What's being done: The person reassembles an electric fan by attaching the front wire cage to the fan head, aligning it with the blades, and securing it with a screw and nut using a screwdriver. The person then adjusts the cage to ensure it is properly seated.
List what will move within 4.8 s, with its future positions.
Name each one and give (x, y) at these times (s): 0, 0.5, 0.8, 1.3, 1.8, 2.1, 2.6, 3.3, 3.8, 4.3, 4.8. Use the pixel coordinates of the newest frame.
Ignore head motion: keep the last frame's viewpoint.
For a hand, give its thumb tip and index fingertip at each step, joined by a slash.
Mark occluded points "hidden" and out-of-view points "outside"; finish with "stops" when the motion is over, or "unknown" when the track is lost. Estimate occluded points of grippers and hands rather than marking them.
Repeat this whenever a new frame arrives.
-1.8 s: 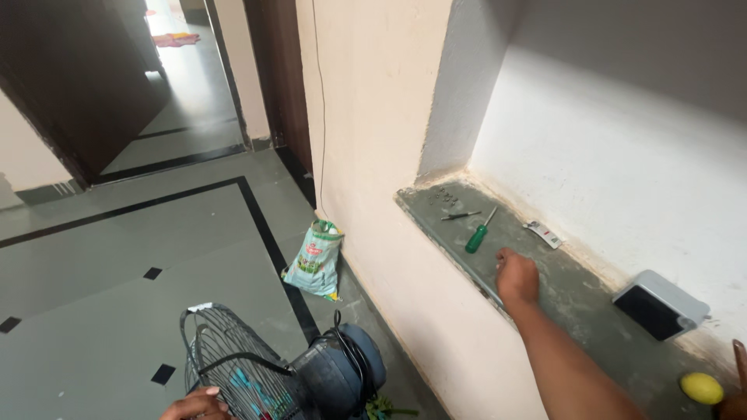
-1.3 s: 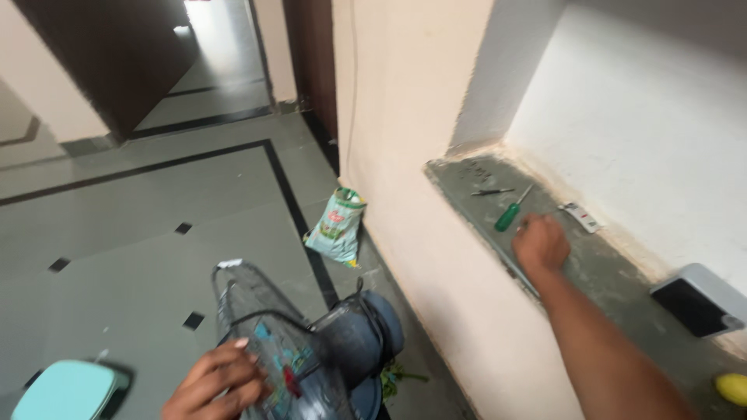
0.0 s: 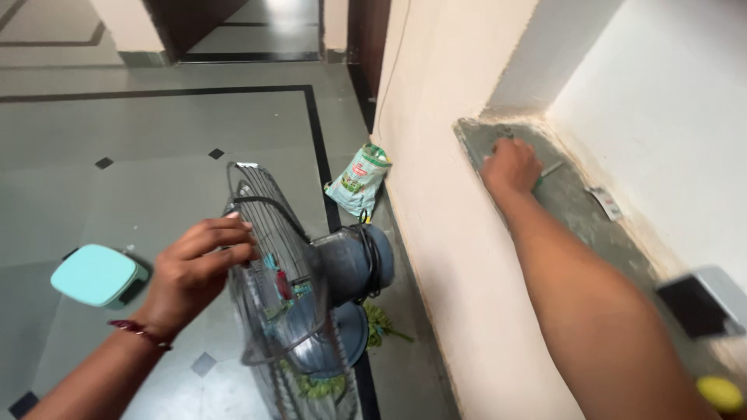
front wire fan cage: (266, 321) (258, 352) (257, 349) (253, 338) (248, 337) (254, 334) (271, 318) (250, 331) (247, 333) (248, 338) (248, 342)
small metal screw: hidden hidden hidden hidden hidden hidden (391, 204) (267, 243) (264, 245) (258, 253) (257, 253)
left hand: (246, 252)/(253, 253) (231, 268)/(236, 264) (227, 263)/(233, 262) (229, 261)/(234, 257) (229, 260)/(234, 257) (228, 257)/(235, 254) (244, 238)/(252, 235) (251, 239)/(256, 237) stops
right hand: (489, 159)/(495, 151) (496, 146)/(496, 137) (490, 147)/(495, 145) (500, 145)/(496, 131) (488, 142)/(484, 141) (485, 143)/(484, 139) (396, 190)/(393, 184) (275, 255)/(276, 239) (272, 257)/(273, 240) (264, 263)/(265, 248) (265, 264)/(262, 247)

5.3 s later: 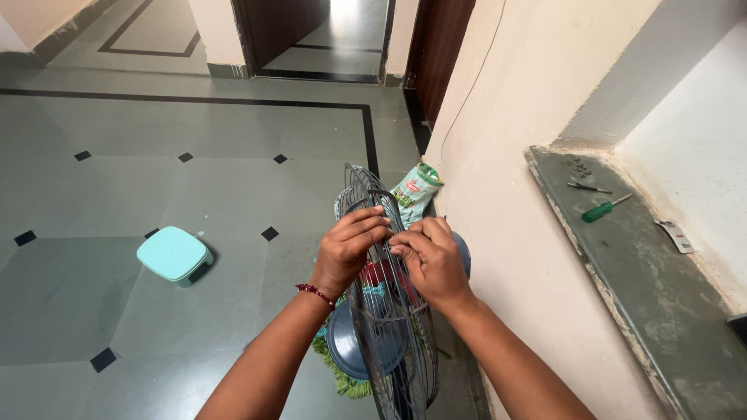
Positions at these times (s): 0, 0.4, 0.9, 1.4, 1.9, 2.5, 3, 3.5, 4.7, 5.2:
front wire fan cage: (376, 313) (376, 315) (369, 316) (362, 312) (369, 296) (366, 280) (343, 284) (340, 286) (325, 242) (322, 247)
left hand: (377, 232)/(385, 229) (376, 233)/(385, 229) (374, 235)/(385, 229) (375, 240)/(386, 232) (379, 243)/(394, 233) (375, 236)/(391, 233) (373, 245)/(384, 242) (366, 243)/(381, 246) (363, 248)/(365, 246) (362, 251)/(362, 249)
right hand: (390, 246)/(394, 239) (398, 249)/(397, 238) (391, 248)/(394, 243) (385, 267)/(399, 262) (391, 271)/(399, 270) (395, 277)/(401, 278) (385, 285)/(392, 283) (377, 280)/(398, 281) (387, 297)/(390, 290) (365, 266)/(382, 262)

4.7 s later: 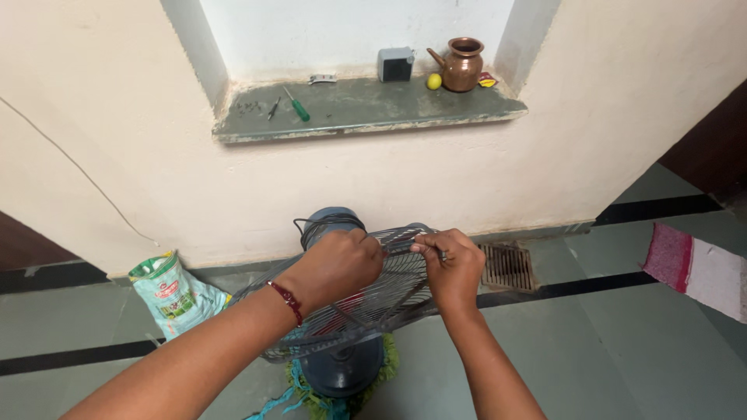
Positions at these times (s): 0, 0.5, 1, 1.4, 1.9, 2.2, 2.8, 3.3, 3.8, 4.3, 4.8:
front wire fan cage: (350, 309) (364, 307) (367, 298) (340, 287) (322, 281) (328, 281) (332, 282) stops
left hand: (371, 262)/(366, 261) (375, 262)/(372, 263) (386, 261)/(382, 260) (379, 244)/(376, 244) (403, 234)/(397, 234) (394, 238)/(400, 235) (393, 240)/(397, 240) (399, 239)/(390, 237) (392, 243)/(399, 240) stops
right hand: (420, 243)/(419, 235) (399, 255)/(400, 236) (407, 249)/(410, 243) (411, 241)/(408, 241) (418, 244)/(413, 244) (414, 243)/(410, 244) (418, 248)/(412, 248) (417, 246)/(412, 249) (417, 247)/(414, 253) stops

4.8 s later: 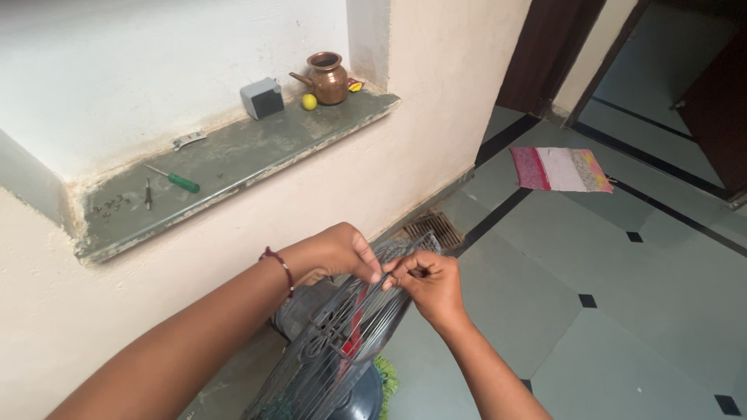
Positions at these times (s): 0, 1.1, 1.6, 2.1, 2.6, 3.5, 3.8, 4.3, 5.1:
front wire fan cage: (334, 341) (331, 349) (350, 352) (377, 352) (366, 358) (386, 329) (394, 319) (403, 315) (397, 320)
left hand: (374, 282)/(376, 272) (354, 275)/(381, 272) (362, 278)/(386, 280) (385, 285)/(391, 277) (382, 283)/(384, 279) (378, 272)/(394, 255) (377, 267)/(387, 261) (387, 289)/(383, 281) (361, 331)/(359, 321)
right hand: (395, 270)/(399, 276) (390, 267)/(418, 243) (396, 263)/(422, 240) (392, 264)/(418, 242) (391, 266)/(417, 246) (391, 261)/(417, 239) (392, 262)/(418, 235) (390, 268)/(392, 252) (390, 275)/(390, 255)

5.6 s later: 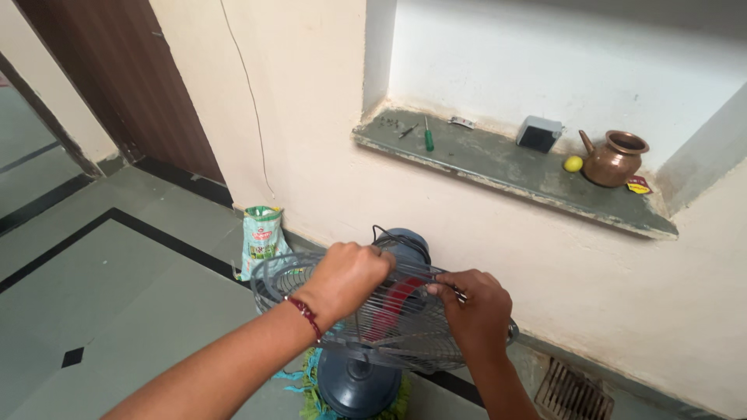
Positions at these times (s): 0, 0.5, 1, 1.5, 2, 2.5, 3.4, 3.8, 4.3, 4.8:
front wire fan cage: (383, 317) (395, 314) (399, 311) (405, 310) (408, 313) (407, 310) (399, 316) (400, 315) (404, 318) (404, 320)
left hand: (370, 270)/(376, 265) (371, 275)/(375, 272) (378, 274)/(387, 259) (412, 274)/(416, 266) (401, 280)/(413, 257) (373, 273)/(386, 254) (401, 274)/(414, 264) (406, 278)/(425, 267) stops
right hand: (431, 284)/(441, 280) (437, 279)/(441, 272) (433, 273)/(438, 268) (437, 273)/(442, 270) (434, 277)/(439, 275) (431, 277)/(439, 274) (436, 275)/(440, 271) (432, 276)/(440, 271) (437, 274)/(432, 266) (438, 277)/(434, 268)

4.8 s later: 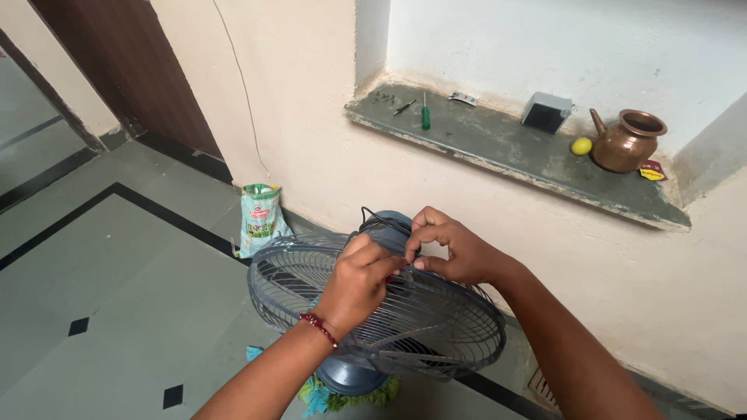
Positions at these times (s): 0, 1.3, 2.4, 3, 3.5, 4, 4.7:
front wire fan cage: (376, 315) (378, 303) (381, 298) stops
left hand: (382, 272)/(401, 265) (381, 268)/(395, 264) (390, 276)/(405, 277) (391, 277)/(404, 275) (395, 278)/(409, 282) stops

